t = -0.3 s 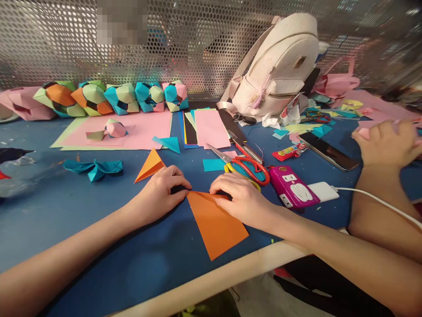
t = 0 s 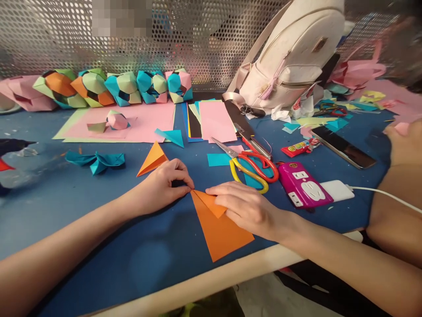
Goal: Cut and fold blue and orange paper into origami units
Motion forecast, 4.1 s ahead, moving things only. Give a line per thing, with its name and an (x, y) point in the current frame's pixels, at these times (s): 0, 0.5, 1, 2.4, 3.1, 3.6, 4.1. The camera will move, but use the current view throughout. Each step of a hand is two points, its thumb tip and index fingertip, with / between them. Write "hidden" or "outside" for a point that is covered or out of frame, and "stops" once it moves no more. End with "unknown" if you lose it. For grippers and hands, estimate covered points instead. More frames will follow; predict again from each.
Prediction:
orange paper sheet: (220, 225) (215, 230) (214, 232) stops
right hand: (224, 200)/(214, 209) (214, 218)/(207, 220) (211, 217)/(208, 222) (212, 218)/(209, 220) (212, 220)/(209, 220) (212, 220)/(209, 220) (212, 226)/(208, 221)

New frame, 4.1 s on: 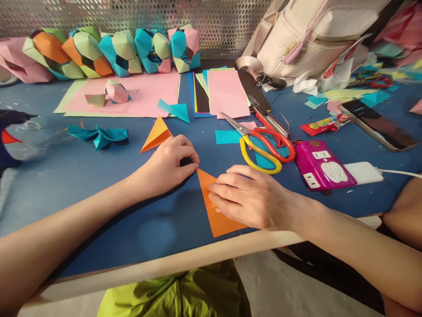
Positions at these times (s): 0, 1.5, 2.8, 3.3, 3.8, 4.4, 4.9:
orange paper sheet: (218, 210) (219, 209) (214, 205) (216, 207) (222, 208) (222, 206) (225, 206)
left hand: (196, 161)/(197, 167) (217, 241)/(216, 207) (207, 210)/(201, 174) (217, 232)/(221, 192) (220, 228)/(212, 198) (210, 192)/(220, 178) (208, 194)/(224, 183)
right hand: (217, 203)/(213, 198) (217, 229)/(213, 191) (210, 256)/(214, 202) (212, 255)/(220, 206) (222, 248)/(234, 201) (248, 208)/(244, 190) (268, 153)/(255, 149)

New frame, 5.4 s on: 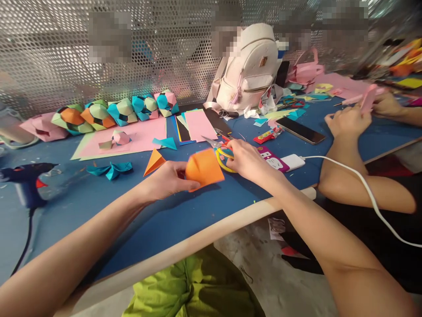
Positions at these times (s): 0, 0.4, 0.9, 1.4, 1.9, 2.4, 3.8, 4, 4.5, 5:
orange paper sheet: (204, 169) (179, 157) (183, 161) (189, 168) (189, 167) (191, 169) (195, 175) (195, 175) (197, 179) (196, 185)
red and yellow scissors: (222, 151) (240, 170) (246, 194) (237, 197) (234, 196) (235, 198) (229, 201) (230, 202) (227, 200) (225, 198)
left hand: (203, 185)/(197, 183) (189, 163)/(186, 158) (191, 168)/(192, 170) (199, 176)/(202, 179) (201, 176)/(203, 180) (203, 177)/(204, 183) (197, 174)/(205, 180) (196, 173)/(205, 179) (198, 178)/(208, 185) (201, 179)/(209, 190)
right hand: (231, 158)/(227, 150) (237, 181)/(228, 166) (237, 199)/(228, 190) (230, 212)/(223, 196) (225, 211)/(220, 199) (231, 205)/(222, 201) (215, 212)/(216, 207) (215, 217)/(216, 207) (211, 215)/(209, 206) (209, 213)/(212, 206)

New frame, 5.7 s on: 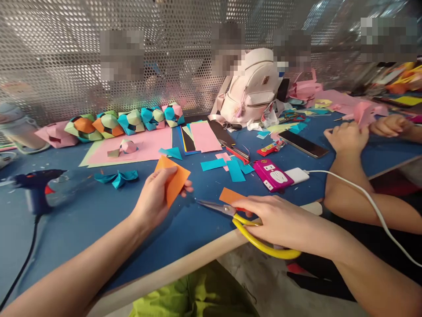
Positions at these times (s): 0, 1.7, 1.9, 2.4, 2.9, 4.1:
orange paper sheet: (174, 178) (220, 164) (205, 164) (176, 199) (169, 201) (168, 203)
red and yellow scissors: (241, 220) hidden (279, 196) (185, 189) (184, 184) (184, 184)
small orange paper strip: (232, 197) (232, 197) (232, 197) (232, 197) (243, 197) (221, 158)
left hand: (177, 169)/(180, 175) (227, 160)/(232, 162) (209, 157)/(214, 161) (183, 191)/(187, 191) (175, 189)/(182, 188) (175, 190)/(181, 189)

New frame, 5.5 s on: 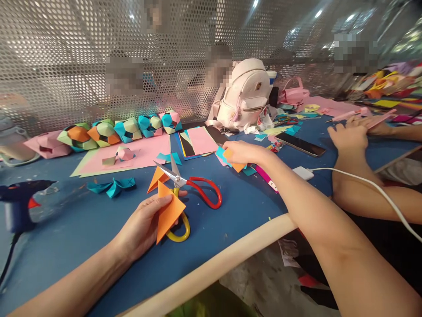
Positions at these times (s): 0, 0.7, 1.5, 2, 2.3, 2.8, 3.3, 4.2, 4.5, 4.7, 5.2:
orange paper sheet: (169, 210) (168, 206) (170, 204) (176, 194) (176, 187) (177, 187) (175, 192) (191, 203) (193, 202) (194, 205) (197, 212)
red and yellow scissors: (185, 188) (176, 187) (228, 172) (231, 170) stops
left hand: (174, 197)/(183, 193) (170, 192)/(178, 183) (174, 191)/(178, 199) (174, 191)/(178, 192) (177, 195)/(169, 187) (178, 197)/(174, 187) (166, 196)/(172, 186) (175, 197)/(173, 196) (178, 207)/(179, 199) (178, 211)/(181, 198) (180, 210)/(188, 212)
right hand: (228, 161)/(222, 152) (188, 208)/(170, 178) (233, 167)/(234, 169) (185, 196)/(191, 202) (184, 191)/(195, 196) (181, 194)/(195, 196) (186, 197)/(191, 194) (199, 198)/(196, 200) (201, 195)/(200, 197) (204, 197)/(203, 198) (204, 198)/(199, 203)

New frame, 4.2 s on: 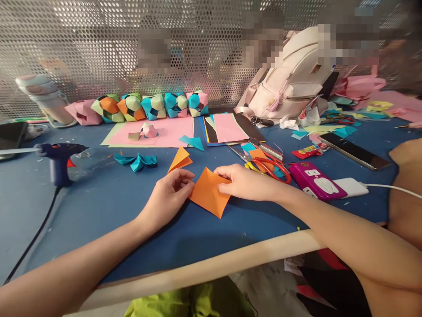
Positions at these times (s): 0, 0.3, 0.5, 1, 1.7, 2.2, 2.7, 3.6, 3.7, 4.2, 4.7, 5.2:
orange paper sheet: (211, 192) (213, 192) (214, 194) (217, 202) (216, 205) (217, 207) (217, 207) (217, 207) (217, 207) (222, 207) stops
left hand: (196, 182)/(194, 180) (198, 193)/(199, 185) (197, 196)/(201, 184) (199, 196)/(207, 200) (195, 197)/(199, 202) (194, 197)/(200, 202) (194, 197)/(200, 202) (194, 197)/(199, 201) (194, 196)/(201, 199) (213, 229)/(230, 222) (216, 231)/(230, 219) (219, 232)/(229, 221)
right hand: (221, 188)/(217, 189) (222, 186)/(221, 188) (224, 188)/(224, 189) (225, 189)/(219, 193) (227, 200)/(223, 203) (229, 203)/(226, 206) (229, 205)/(228, 208) (230, 206)/(229, 210) (231, 205)/(229, 210) (229, 206)/(235, 212) stops

